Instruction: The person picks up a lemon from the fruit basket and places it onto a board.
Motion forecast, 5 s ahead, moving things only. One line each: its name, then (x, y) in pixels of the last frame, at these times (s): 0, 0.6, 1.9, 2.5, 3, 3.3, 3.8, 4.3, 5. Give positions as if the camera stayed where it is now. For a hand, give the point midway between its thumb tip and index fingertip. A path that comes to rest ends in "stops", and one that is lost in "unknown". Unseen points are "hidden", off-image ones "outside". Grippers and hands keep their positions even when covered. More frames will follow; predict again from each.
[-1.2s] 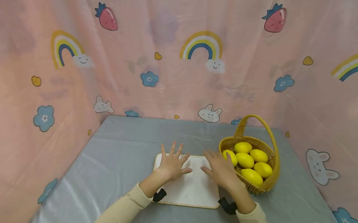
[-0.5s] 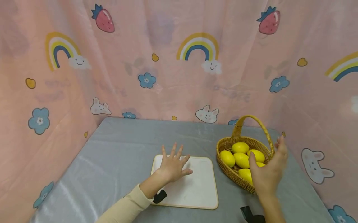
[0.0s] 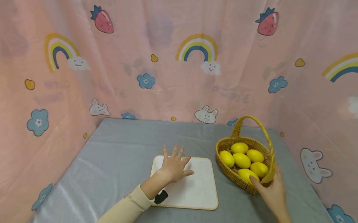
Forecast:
yellow lemon: (227, 159) (227, 159) (227, 159) (230, 159) (230, 159) (229, 155) (212, 155) (209, 164) (209, 167)
left hand: (197, 163) (209, 163) (241, 157) (241, 158) (239, 159) (238, 158) (220, 156) (216, 165) (215, 168)

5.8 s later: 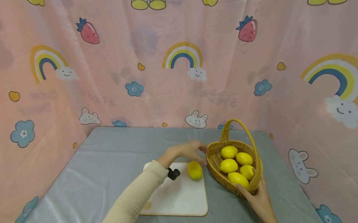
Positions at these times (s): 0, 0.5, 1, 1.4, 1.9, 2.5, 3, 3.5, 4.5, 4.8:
yellow lemon: (244, 159) (244, 159) (244, 159) (244, 159) (245, 159) (240, 153) (209, 159) (181, 165) (177, 170) (176, 170)
left hand: (213, 159) (243, 150) (257, 153) (256, 157) (256, 160) (251, 153) (218, 158) (190, 165) (186, 169) (186, 169)

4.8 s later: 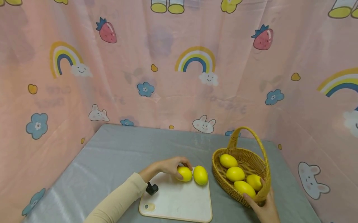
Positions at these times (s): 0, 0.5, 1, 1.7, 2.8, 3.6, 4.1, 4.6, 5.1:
yellow lemon: (228, 161) (228, 161) (228, 161) (228, 161) (226, 163) (227, 162) (223, 157) (200, 153) (172, 157)
left hand: (192, 174) (195, 169) (219, 153) (244, 152) (238, 164) (239, 162) (234, 157) (210, 153) (182, 158)

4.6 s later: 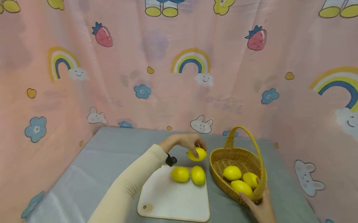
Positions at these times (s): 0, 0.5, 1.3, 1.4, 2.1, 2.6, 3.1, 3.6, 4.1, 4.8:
yellow lemon: (197, 154) (169, 159) (159, 171) stops
left hand: (207, 154) (179, 160) (169, 170) (170, 171) (171, 171) (172, 171) (173, 168) (190, 154) (232, 153) (249, 164)

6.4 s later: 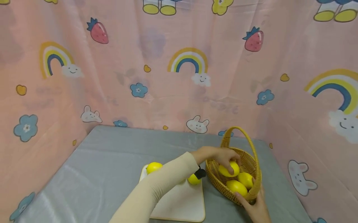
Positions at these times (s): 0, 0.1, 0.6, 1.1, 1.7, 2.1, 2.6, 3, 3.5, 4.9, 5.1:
yellow lemon: (229, 168) (226, 167) (192, 156) (165, 169) (151, 185) (149, 189) (150, 191) (150, 189) stops
left hand: (240, 169) (238, 168) (202, 157) (175, 170) (159, 187) (157, 191) (159, 192) (161, 192) (162, 191) (244, 180) (247, 181)

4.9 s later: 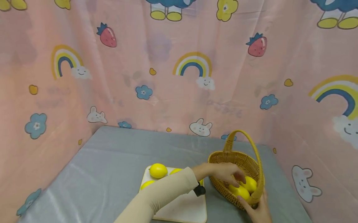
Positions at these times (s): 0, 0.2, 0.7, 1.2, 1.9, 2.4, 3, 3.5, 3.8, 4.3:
yellow lemon: (239, 192) (239, 192) (239, 192) (239, 192) (233, 185) (211, 168) (187, 178) (177, 186) (172, 190) (171, 192)
left hand: (247, 184) (249, 185) (249, 189) (250, 190) (244, 184) (221, 167) (197, 176) (186, 186) (182, 189) (181, 192)

